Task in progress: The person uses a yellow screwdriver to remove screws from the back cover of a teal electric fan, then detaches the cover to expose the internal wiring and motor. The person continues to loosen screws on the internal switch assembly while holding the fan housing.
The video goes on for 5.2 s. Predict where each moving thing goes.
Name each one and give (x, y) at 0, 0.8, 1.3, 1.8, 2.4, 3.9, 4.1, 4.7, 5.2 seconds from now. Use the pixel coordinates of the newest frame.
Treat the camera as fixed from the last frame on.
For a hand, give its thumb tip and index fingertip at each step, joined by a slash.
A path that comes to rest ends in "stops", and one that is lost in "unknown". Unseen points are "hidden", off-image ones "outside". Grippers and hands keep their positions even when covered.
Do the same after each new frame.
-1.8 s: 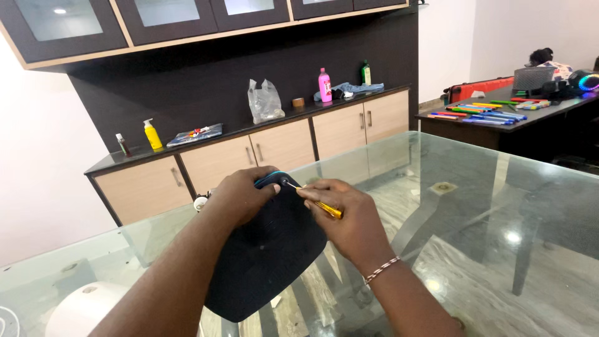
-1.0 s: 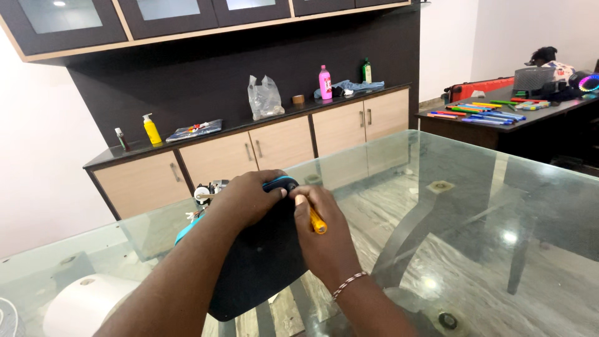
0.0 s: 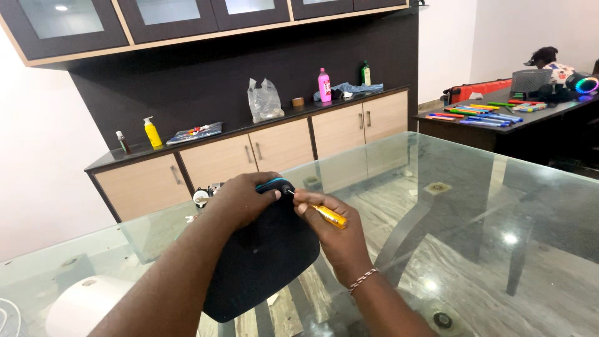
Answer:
yellow screwdriver: (324, 212) (324, 214) (324, 210) (321, 206) (324, 201) (321, 197) (322, 199) (330, 205) (335, 198)
teal fan body: (257, 204) (251, 206) (249, 207) (253, 204) (255, 204) (253, 204) (253, 204) (242, 207) (181, 228)
left hand: (278, 195)/(279, 178) (279, 196)/(280, 179) (279, 196)/(279, 178) (274, 194)/(274, 180) (277, 195)/(277, 179) (275, 195)/(275, 180) (273, 194)/(273, 179) (271, 197)/(271, 177) (269, 191)/(264, 180)
right hand: (301, 206)/(296, 197) (314, 200)/(313, 203) (315, 197)/(313, 200) (307, 209)/(306, 199) (300, 199)/(297, 195) (310, 191)/(305, 192) (310, 195)/(311, 186) (317, 205)/(311, 201) (327, 192)/(316, 195)

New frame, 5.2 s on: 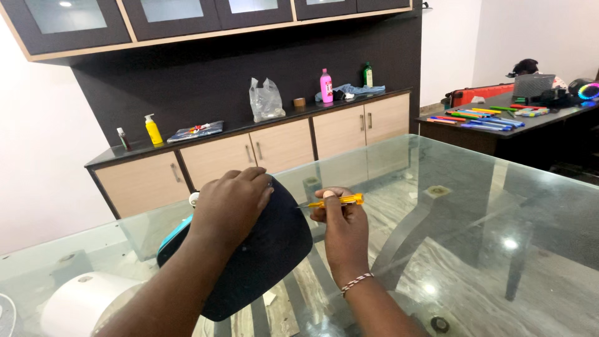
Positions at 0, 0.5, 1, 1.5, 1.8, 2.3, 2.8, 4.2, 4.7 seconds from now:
yellow screwdriver: (337, 200) (322, 204) (320, 201) (324, 200) (335, 197) (302, 220) (304, 227) (311, 293) (306, 292)
black fan base cover: (255, 249) (254, 244) (248, 250) (251, 253) (252, 258) (247, 298) (255, 312) outside outside
teal fan body: (183, 227) (188, 225) (185, 227) (187, 220) (191, 218) (218, 245) stops
left hand: (272, 192)/(267, 181) (254, 191)/(244, 178) (261, 196)/(253, 191) (274, 206)/(266, 178) (281, 202)/(263, 191) (278, 225)/(264, 224) (280, 243)/(265, 237) (283, 311)/(279, 308) (283, 319)/(278, 302)
right hand: (330, 194)/(318, 197) (315, 195)/(304, 199) (312, 194)/(302, 197) (317, 193)/(307, 195) (321, 198)/(310, 198) (290, 219)/(296, 226) (288, 240)/(291, 250) (300, 310)/(301, 317) (295, 309)/(296, 312)

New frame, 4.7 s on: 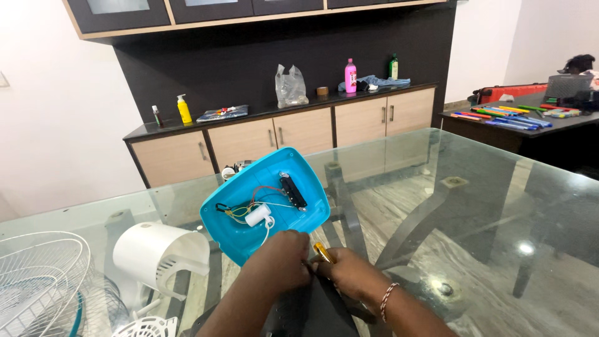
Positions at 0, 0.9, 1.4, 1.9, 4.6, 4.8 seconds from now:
yellow screwdriver: (325, 254) (305, 253) (310, 250) (312, 215) hidden hidden
black fan base cover: (304, 314) (283, 321) outside (288, 295) (355, 313) (355, 313)
small black rubber foot: hidden hidden hidden (251, 216) outside outside
left hand: (304, 272)/(301, 258) (271, 277)/(268, 272) (276, 276)/(261, 276) (255, 232)/(236, 218) outside outside
right hand: (314, 266)/(315, 271) (290, 262)/(286, 282) (290, 261)/(283, 280) (282, 226)/(302, 221) unknown

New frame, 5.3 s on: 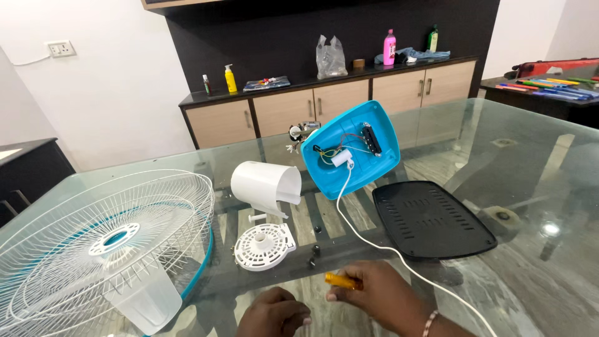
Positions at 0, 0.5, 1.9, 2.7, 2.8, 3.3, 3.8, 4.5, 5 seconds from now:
yellow screwdriver: (343, 282) (355, 241) (352, 238) (335, 237) (335, 237) (341, 230) (341, 230) (308, 241) (307, 230)
left hand: (307, 320)/(306, 311) (326, 253)/(331, 241) (327, 247)/(326, 248) (300, 249)/(298, 247) (301, 249)/(298, 248) (307, 260)/(304, 257) (298, 255)/(297, 251) (308, 262)/(304, 257) (308, 261)/(305, 254)
right hand: (331, 297)/(340, 288) (340, 250)/(336, 252) (333, 249)/(333, 248) (329, 253)/(331, 246) (331, 254)/(333, 248) (339, 241)/(338, 238) (337, 239)/(341, 237) (319, 251)/(317, 243) (314, 241)/(315, 233)

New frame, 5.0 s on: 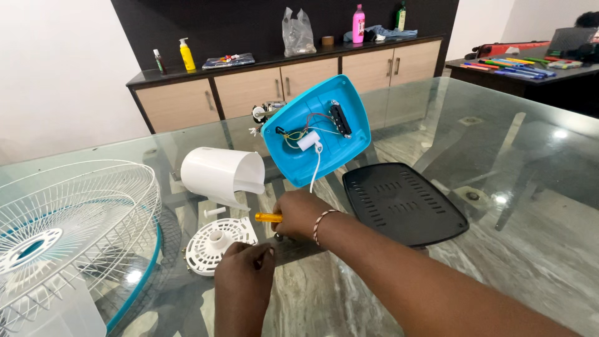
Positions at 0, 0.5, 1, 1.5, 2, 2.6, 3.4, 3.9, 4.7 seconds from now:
yellow screwdriver: (270, 218) (337, 117) (367, 113) (362, 92) (374, 109) (371, 113) (363, 126) (366, 122) (367, 123)
left hand: (269, 253)/(267, 244) (286, 213)/(285, 204) (322, 78)/(317, 63) (330, 94)/(328, 79) (335, 104)/(333, 87) (338, 104)/(333, 90) (336, 105)/(333, 89) (336, 107)/(332, 91) (331, 109)/(332, 90)
right hand: (278, 229)/(280, 220) (323, 128)/(329, 133) (366, 110)/(363, 106) (362, 87)/(361, 92) (374, 105)/(372, 107) (373, 109)/(369, 110) (359, 121)/(358, 110) (360, 122)/(352, 106) (365, 130)/(346, 112)

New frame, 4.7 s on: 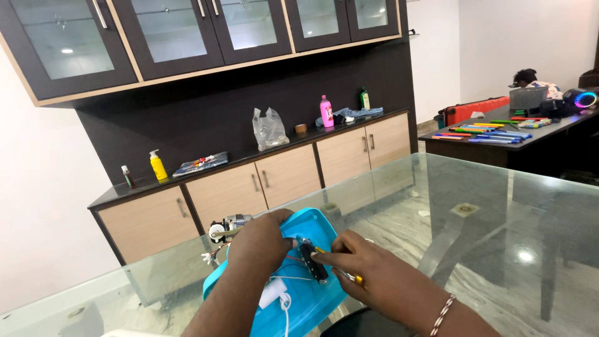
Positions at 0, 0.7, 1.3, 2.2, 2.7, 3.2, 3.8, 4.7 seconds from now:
yellow screwdriver: (341, 269) (340, 267) (342, 257) (334, 266) (337, 262) (335, 262) (385, 272) (375, 276)
teal fan body: (285, 278) (286, 279) (285, 279) (282, 279) (283, 278) (283, 279) (283, 284) (269, 278)
left hand: (294, 245)/(292, 218) (298, 246)/(295, 220) (297, 246)/(294, 218) (292, 248)/(294, 219) (294, 247)/(295, 215) (295, 247)/(293, 218) (298, 248)/(284, 217) (226, 275)/(198, 243)
right hand: (339, 281)/(310, 256) (328, 271)/(312, 250) (340, 243)/(328, 262) (326, 267)/(330, 267) (332, 248)/(316, 270) (348, 257)/(321, 264) (374, 266)/(378, 268) (374, 315)/(371, 292)

